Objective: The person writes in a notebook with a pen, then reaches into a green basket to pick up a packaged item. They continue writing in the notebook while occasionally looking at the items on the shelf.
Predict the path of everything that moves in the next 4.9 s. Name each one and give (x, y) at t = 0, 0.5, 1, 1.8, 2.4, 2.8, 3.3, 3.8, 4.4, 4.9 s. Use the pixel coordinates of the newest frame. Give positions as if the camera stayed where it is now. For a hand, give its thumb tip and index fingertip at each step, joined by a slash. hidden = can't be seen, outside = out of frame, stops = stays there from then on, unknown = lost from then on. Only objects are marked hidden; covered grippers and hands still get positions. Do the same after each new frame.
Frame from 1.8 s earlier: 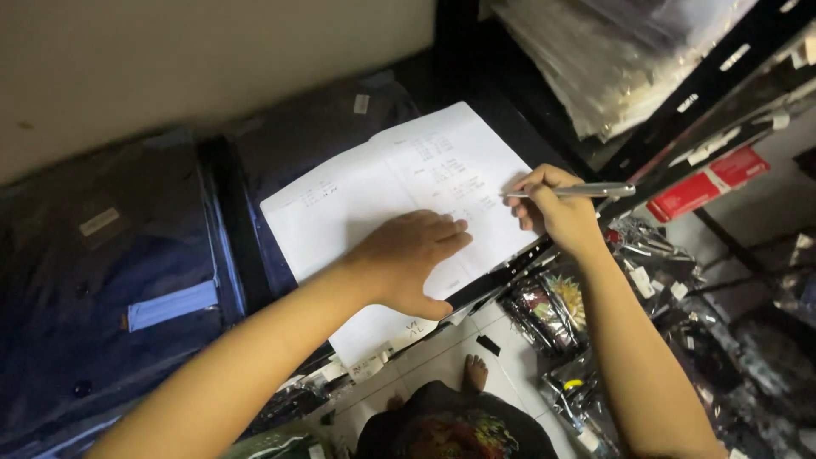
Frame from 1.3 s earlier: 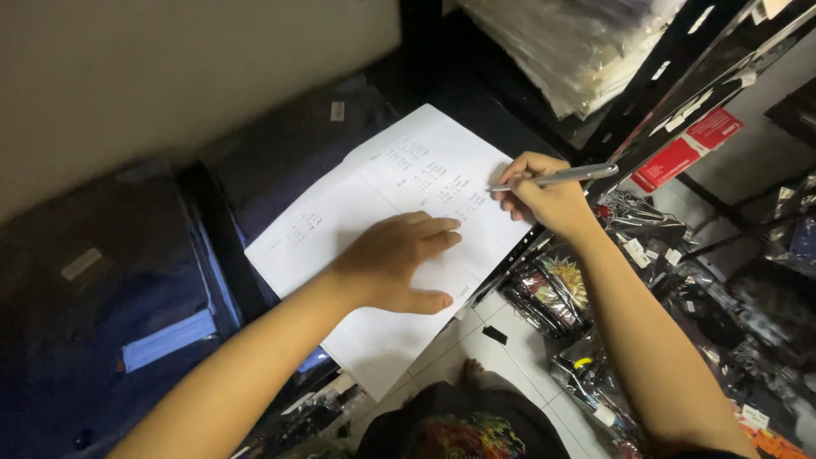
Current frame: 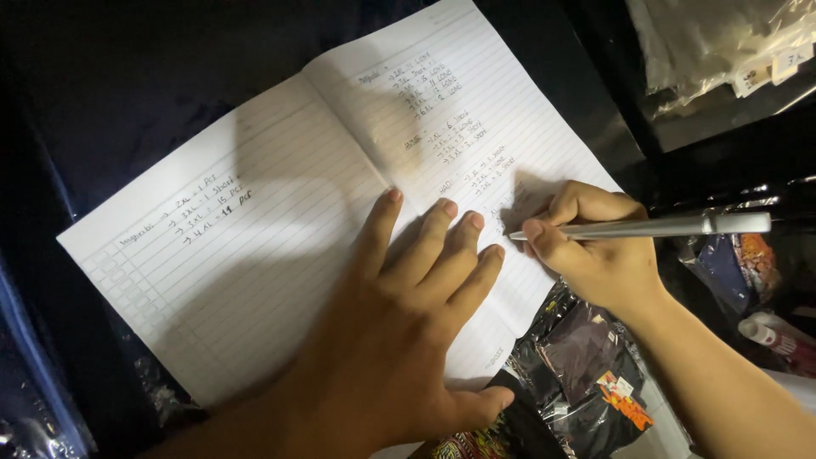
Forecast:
open white lined notebook: (376, 236) (379, 236) (384, 237) (385, 232) (359, 248) (384, 229) (392, 233) (387, 232) stops
silver pen: (640, 228) (634, 231) (640, 237) (657, 217) (619, 222) (658, 212) (670, 219) (638, 228) stops
left hand: (509, 404)/(494, 254) (502, 401)/(496, 254) (502, 404)/(499, 255) (497, 412)/(502, 270) (487, 407)/(494, 268) (501, 405)/(505, 262) (501, 407)/(520, 265) (504, 405)/(518, 261) stops
right hand: (525, 223)/(554, 245) (521, 228)/(545, 245) (525, 227)/(551, 250) (551, 214)/(587, 242) (561, 191)/(571, 216) (563, 208)/(579, 223) (559, 222)/(566, 230) (537, 229)/(565, 246) stops

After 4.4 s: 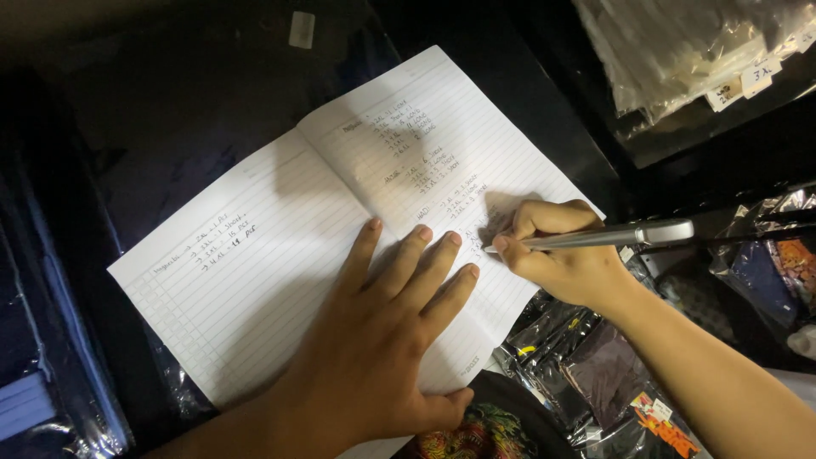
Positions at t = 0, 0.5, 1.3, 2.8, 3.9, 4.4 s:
open white lined notebook: (363, 251) (365, 253) (367, 253) (371, 265) (360, 285) (348, 280)
silver pen: (590, 238) (594, 236) (596, 235) (592, 232) (625, 228) (588, 239)
left hand: (468, 401)/(471, 271) (469, 401)/(472, 271) (471, 401)/(477, 270) (472, 410)/(481, 281) (486, 453)/(478, 299) (474, 420)/(487, 289)
right hand: (500, 242)/(529, 257) (502, 241)/(531, 256) (504, 236)/(537, 254) (507, 238)/(536, 255) (523, 230)/(545, 247) (501, 250)/(539, 262)

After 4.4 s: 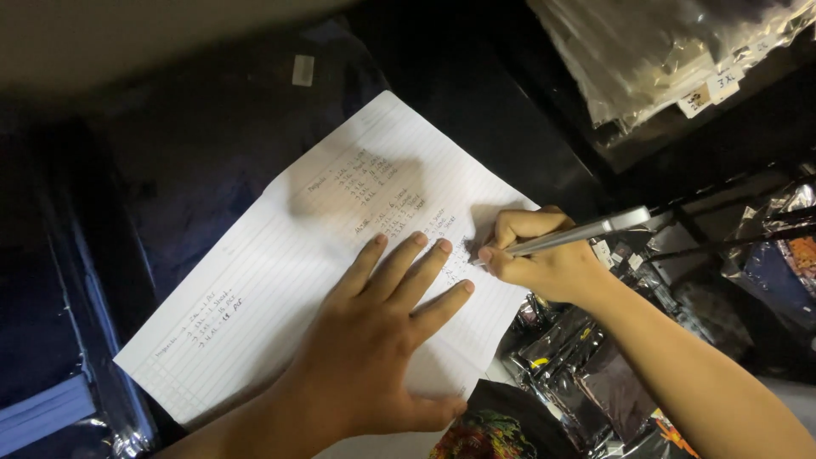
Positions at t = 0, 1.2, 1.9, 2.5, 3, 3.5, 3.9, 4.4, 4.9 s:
silver pen: (561, 237) (562, 247) (568, 238) (565, 238) (561, 238) (582, 224) (575, 235) (577, 242) (574, 246)
right hand: (484, 252)/(518, 261) (482, 258)/(520, 266) (487, 249)/(526, 262) (483, 252)/(519, 264) (480, 252)/(519, 262) (500, 233)/(532, 251) (500, 250)/(508, 254) (497, 254)/(514, 257) (495, 258)/(513, 259)

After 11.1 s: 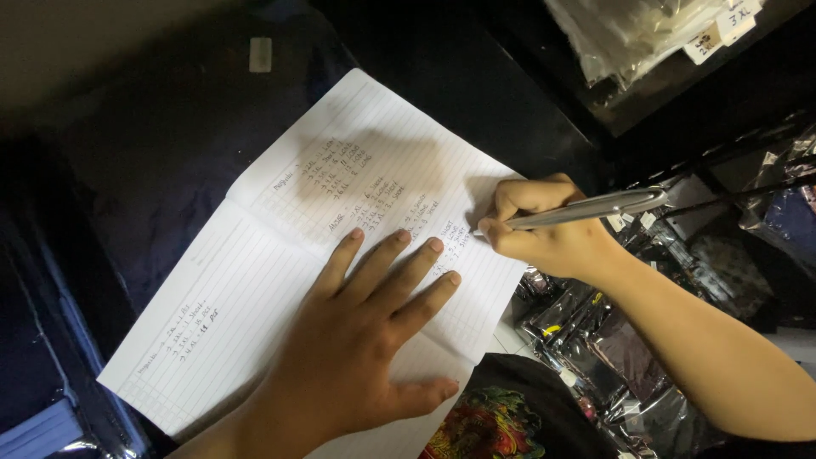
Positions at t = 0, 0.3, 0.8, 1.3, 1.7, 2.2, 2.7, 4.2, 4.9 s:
open white lined notebook: (324, 273) (325, 272) (329, 281) (352, 304) (353, 273) (303, 260) (309, 283) outside (413, 457)
silver pen: (570, 213) (563, 214) (594, 198) (607, 213) (672, 255) (536, 272) (605, 250) (688, 409) (627, 403)
left hand: (454, 389)/(454, 279) (457, 389)/(454, 279) (454, 394)/(454, 284) outside/(506, 379) (394, 413)/(441, 355) (371, 370)/(345, 285) (339, 379)/(371, 323) outside outside
right hand: (482, 225)/(517, 238) (478, 226)/(516, 239) (503, 209)/(541, 225) (532, 181)/(540, 204) (656, 199)/(572, 195) (459, 281)/(489, 246) (524, 223)/(531, 214) (640, 340)/(657, 346) (551, 423)/(584, 414)

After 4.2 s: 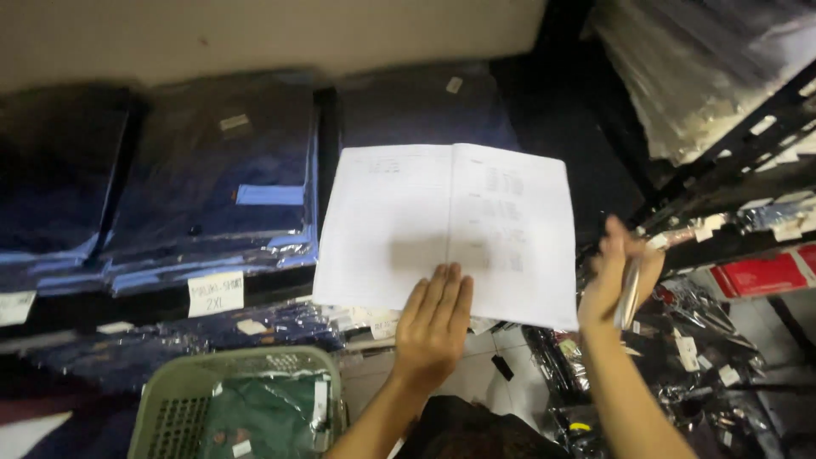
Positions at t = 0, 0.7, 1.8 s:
open white lined notebook: (447, 235) (447, 301) outside
silver pen: (629, 291) (602, 332) outside
left hand: (455, 298)/(469, 282) (409, 374)/(436, 339) outside
right hand: (610, 238)/(619, 244) (543, 331)/(569, 336) outside

